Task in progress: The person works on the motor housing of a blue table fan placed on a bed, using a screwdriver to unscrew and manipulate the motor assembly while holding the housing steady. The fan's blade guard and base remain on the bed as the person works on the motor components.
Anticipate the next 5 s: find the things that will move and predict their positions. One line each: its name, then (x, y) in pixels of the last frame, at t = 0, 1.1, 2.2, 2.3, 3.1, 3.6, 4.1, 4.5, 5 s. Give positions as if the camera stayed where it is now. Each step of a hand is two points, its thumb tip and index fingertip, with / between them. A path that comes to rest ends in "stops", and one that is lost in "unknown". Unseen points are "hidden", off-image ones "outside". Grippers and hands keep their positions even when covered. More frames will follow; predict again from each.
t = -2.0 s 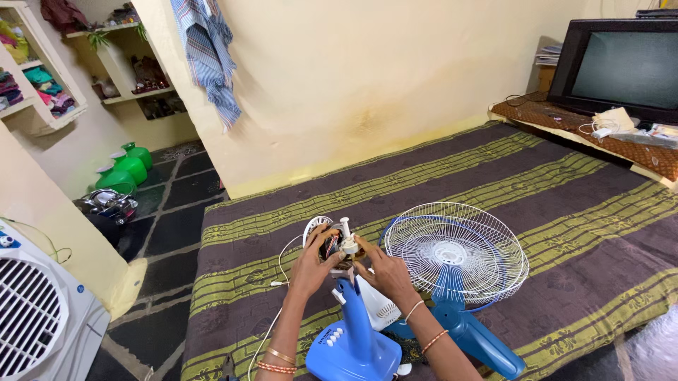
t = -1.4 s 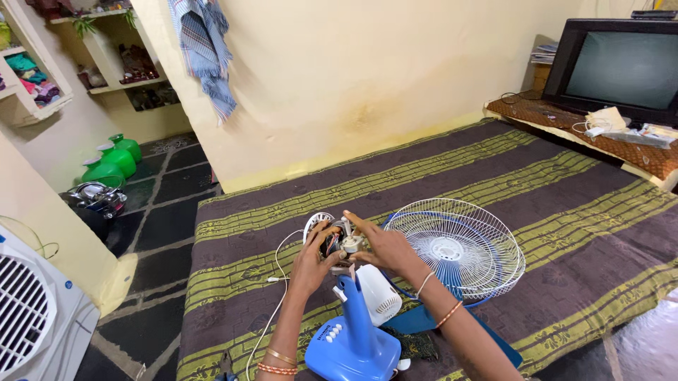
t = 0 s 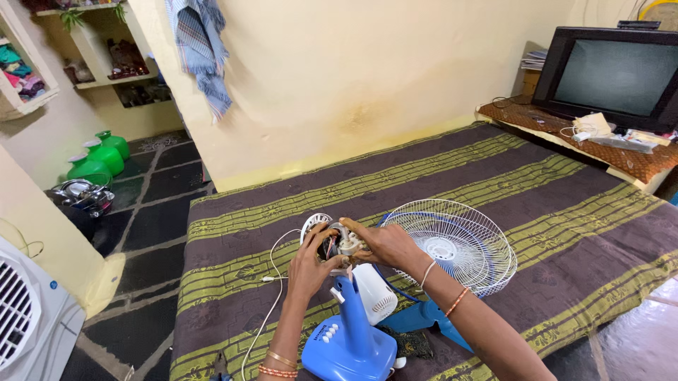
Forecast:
left hand: (345, 262)/(334, 232) (330, 262)/(330, 232) (324, 261)/(325, 232) (324, 261)/(324, 232) (321, 255)/(327, 230) (320, 259)/(326, 233) (336, 257)/(333, 233) (340, 254)/(335, 234) (342, 253)/(336, 235)
right hand: (355, 260)/(345, 217) (350, 269)/(354, 252) (349, 264)/(350, 250) (350, 263)/(350, 249) (356, 260)/(358, 247) (344, 256)/(352, 239) (351, 252)/(358, 232) stops

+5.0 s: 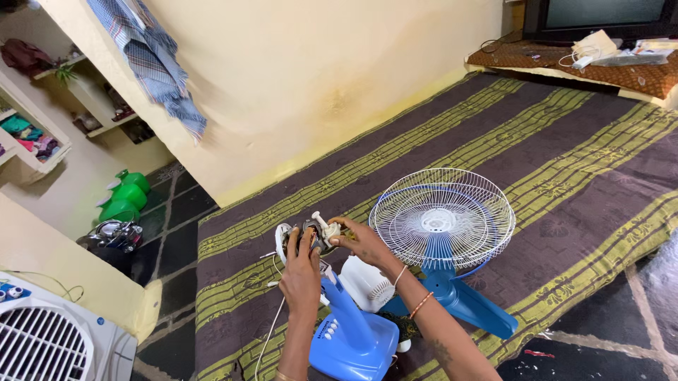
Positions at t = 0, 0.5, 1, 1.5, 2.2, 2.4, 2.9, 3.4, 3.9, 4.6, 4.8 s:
blue table fan with exposed motor: (315, 237) (315, 236) (317, 234) (315, 238) (304, 251) stops
left hand: (315, 249)/(307, 232) (316, 250)/(308, 231) (319, 248)/(311, 229) (315, 253)/(308, 233) (309, 267)/(293, 241) (310, 266)/(295, 240) (317, 264)/(300, 243) (325, 264)/(306, 244) (323, 267)/(306, 248) (325, 269)/(307, 247) (325, 265)/(307, 242)
right hand: (328, 242)/(329, 224) (331, 239)/(333, 224) (333, 237)/(336, 219) (330, 235)/(338, 241) (314, 251)/(324, 236) (317, 250)/(323, 239) (323, 252)/(325, 237) (327, 258)/(331, 239) (329, 262)/(331, 240) (333, 253)/(335, 238) (335, 246)/(336, 239)

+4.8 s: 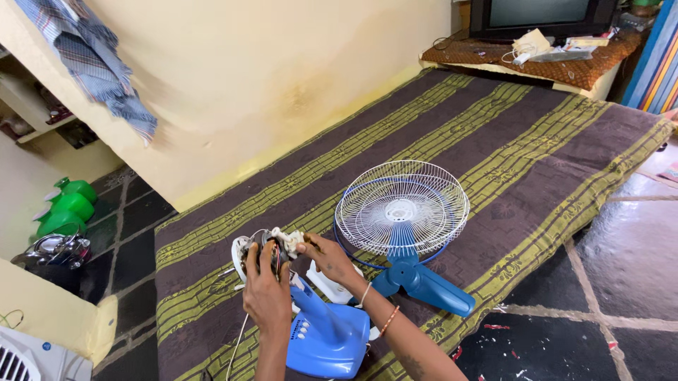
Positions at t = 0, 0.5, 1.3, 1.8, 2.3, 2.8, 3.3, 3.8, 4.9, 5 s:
blue table fan with exposed motor: (270, 251) (283, 237) (291, 232) (285, 231) (268, 243) (253, 252) (255, 252) (258, 253) (275, 247) (275, 248)
yellow-handled screwdriver: (311, 244) (314, 245) (335, 250) (314, 249) (302, 262) (300, 261) (300, 257) (304, 256) (320, 252) (318, 253)
left hand: (288, 266)/(268, 244) (292, 254)/(276, 231) (290, 246)/(278, 218) (286, 243)/(275, 218) (270, 257)/(254, 233) (258, 266)/(242, 241) (268, 267)/(243, 245) (269, 267)/(242, 247) (289, 261)/(262, 241) (292, 261)/(262, 239)
right hand: (297, 246)/(299, 239) (300, 247)/(317, 220) (339, 251)/(345, 250) (314, 257)/(319, 256) (300, 268)/(307, 268) (304, 263)/(311, 263) (305, 252)/(309, 253) (308, 249)/(314, 251) (328, 246)/(333, 248) (324, 248)/(330, 249)

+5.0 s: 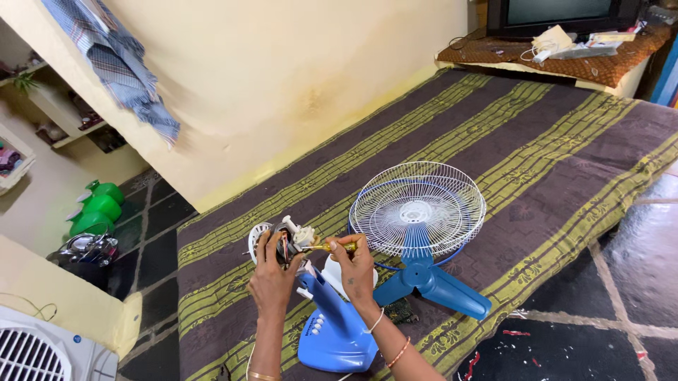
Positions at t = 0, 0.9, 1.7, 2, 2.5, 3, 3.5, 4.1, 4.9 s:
blue table fan with exposed motor: (287, 242) (286, 240) (286, 236) (287, 236) (282, 238) (284, 238) (285, 240) (269, 284) (270, 307)
yellow-handled screwdriver: (328, 248) (325, 240) (324, 230) (327, 231) (321, 242) (325, 238) (324, 239) (320, 306) (323, 342)
left hand: (303, 255)/(275, 234) (300, 254)/(275, 234) (297, 251)/(277, 229) (297, 250)/(278, 227) (292, 255)/(272, 231) (294, 253)/(275, 233) (295, 256)/(276, 235) (292, 306)/(262, 288) (291, 341)/(259, 318)
right hand: (334, 243)/(340, 244) (327, 242)/(328, 235) (330, 227)/(332, 224) (334, 226)/(336, 225) (325, 247)/(329, 242) (325, 240)/(332, 233) (326, 243)/(335, 238) (329, 316)/(329, 314) (328, 353)/(324, 335)

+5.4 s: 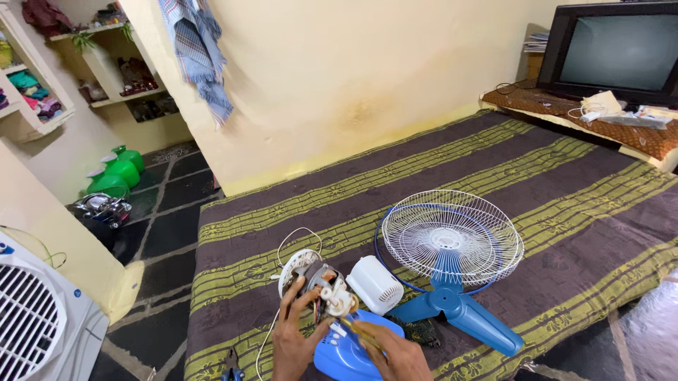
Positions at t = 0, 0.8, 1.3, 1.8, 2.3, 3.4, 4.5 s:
blue table fan with exposed motor: (322, 286) (334, 244) (338, 237) (336, 237) (336, 235) (342, 226) (348, 218)
yellow-handled screwdriver: (358, 331) (379, 256) (386, 247) (387, 248) (386, 250) (378, 228) (375, 223)
left hand: (331, 322)/(315, 290) (331, 265)/(330, 236) (335, 259)/(334, 230) (336, 259)/(333, 229) (337, 257)/(333, 228) (338, 242)/(342, 215) (343, 233)/(344, 205)
right hand: (364, 344)/(361, 321) (381, 261)/(373, 251) (390, 250)/(382, 243) (393, 250)/(386, 244) (391, 257)/(384, 247) (385, 231)/(383, 226) (382, 225)/(376, 217)

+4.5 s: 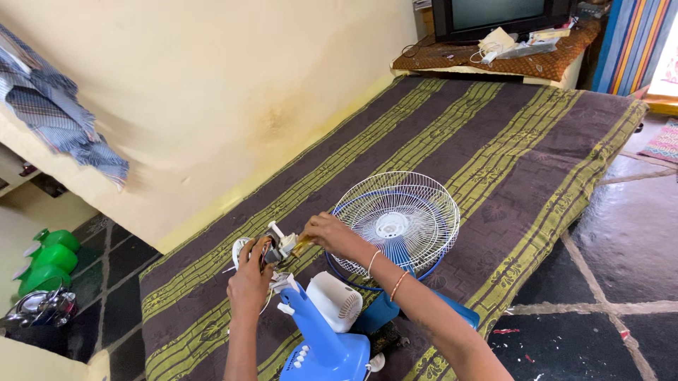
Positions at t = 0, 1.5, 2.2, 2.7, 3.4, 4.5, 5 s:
blue table fan with exposed motor: (270, 251) (270, 251) (271, 251) (271, 252) (271, 253) (248, 309) (245, 315)
yellow-handled screwdriver: (301, 244) (304, 241) (302, 243) (301, 243) (302, 244) (287, 315) (282, 339)
left hand: (270, 269)/(262, 239) (269, 268)/(260, 239) (271, 267)/(263, 239) (270, 270)/(261, 242) (269, 271)/(259, 244) (259, 327)/(243, 306) (240, 304)/(232, 307)
right hand: (309, 244)/(300, 237) (310, 245)/(305, 239) (309, 243)/(304, 239) (307, 244)/(303, 238) (305, 247)/(302, 240) (294, 325)/(297, 314) (289, 348)/(291, 338)

